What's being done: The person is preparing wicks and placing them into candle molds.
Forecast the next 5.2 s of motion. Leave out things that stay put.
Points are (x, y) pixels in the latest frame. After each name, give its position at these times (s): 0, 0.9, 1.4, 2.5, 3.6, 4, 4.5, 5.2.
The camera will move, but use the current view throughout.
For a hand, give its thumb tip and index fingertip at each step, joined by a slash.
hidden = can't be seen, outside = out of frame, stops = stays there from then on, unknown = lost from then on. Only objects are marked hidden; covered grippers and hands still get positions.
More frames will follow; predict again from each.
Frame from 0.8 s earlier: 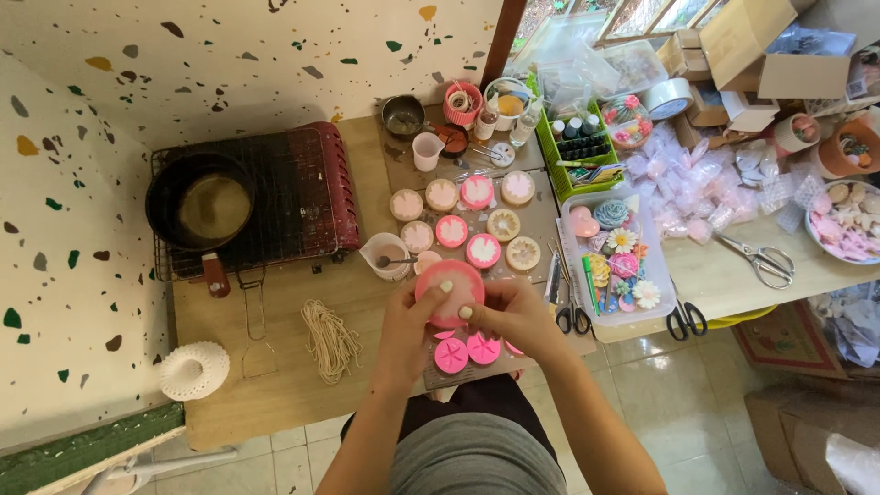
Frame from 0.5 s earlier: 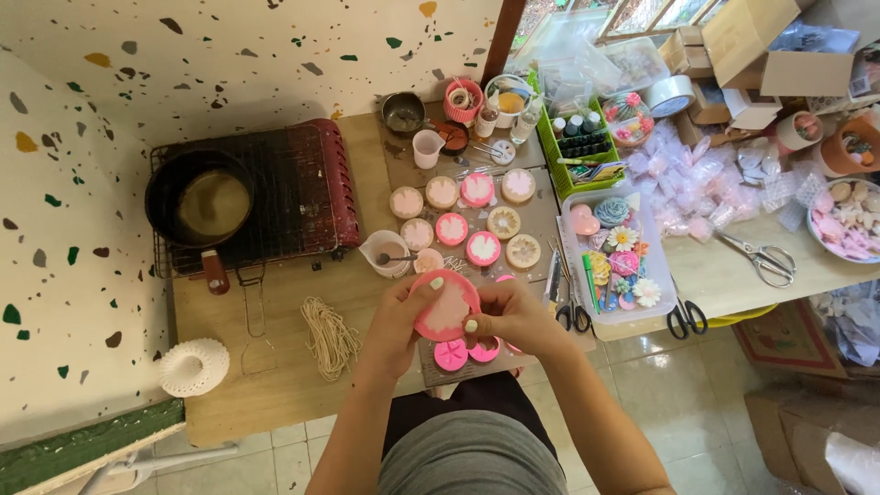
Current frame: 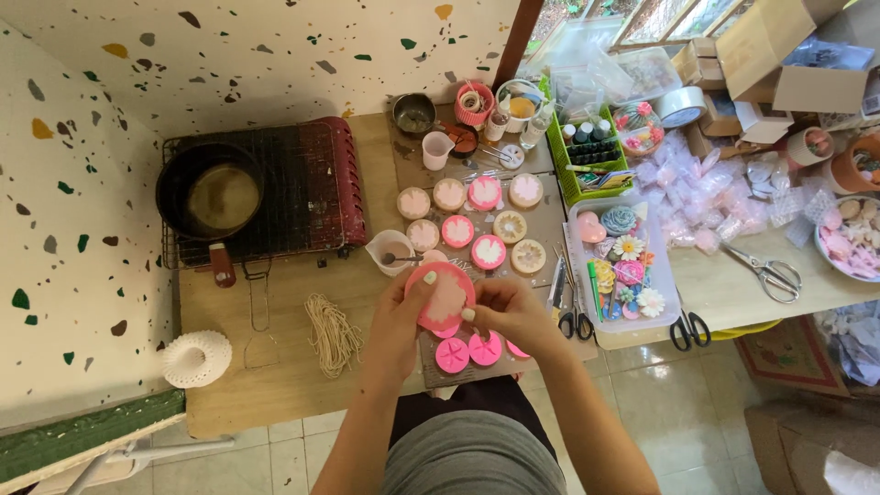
large pink silicone mold with wax flower: (440, 296) (446, 286) (451, 303) (456, 301) (467, 318) (463, 319) (466, 302) (465, 308)
left hand: (426, 280)/(438, 275) (430, 280)/(442, 270) (436, 276)/(452, 282) (454, 284)/(464, 290) (450, 290)/(471, 303) (445, 287)/(474, 301) (442, 287)/(466, 291) (453, 290)/(469, 295)
right hand: (467, 323)/(459, 312) (469, 309)/(458, 292) (465, 335)/(460, 322) (472, 332)/(466, 315) (494, 344)/(476, 321) (493, 341)/(474, 319) (497, 307)/(479, 291) (486, 346)/(471, 306)

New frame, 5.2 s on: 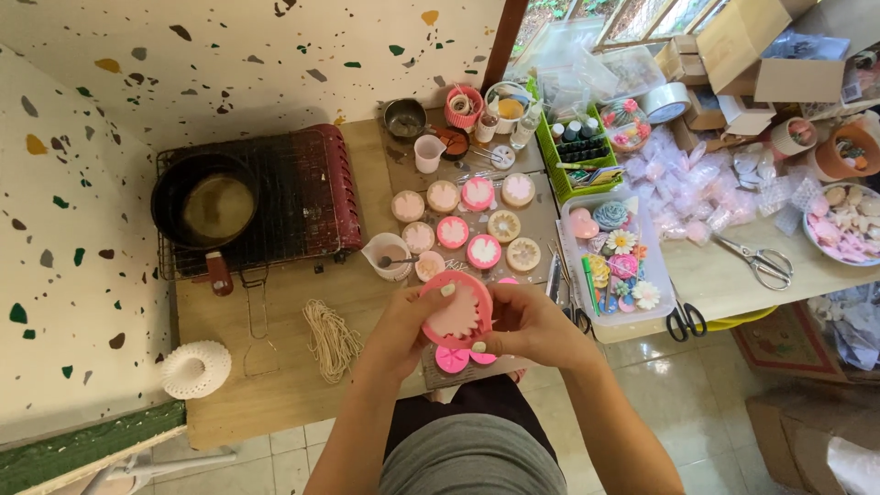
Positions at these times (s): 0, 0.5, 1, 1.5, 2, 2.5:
left hand: (443, 291)/(459, 296) (443, 291)/(464, 293) (453, 299)/(454, 305) (459, 299)/(461, 292) (472, 324)/(470, 294) (464, 326)/(462, 302)
right hand: (477, 344)/(462, 306) (480, 328)/(467, 307) (474, 319)/(462, 296) (488, 299)/(481, 294) (500, 279)/(480, 286) (493, 291)/(467, 293)

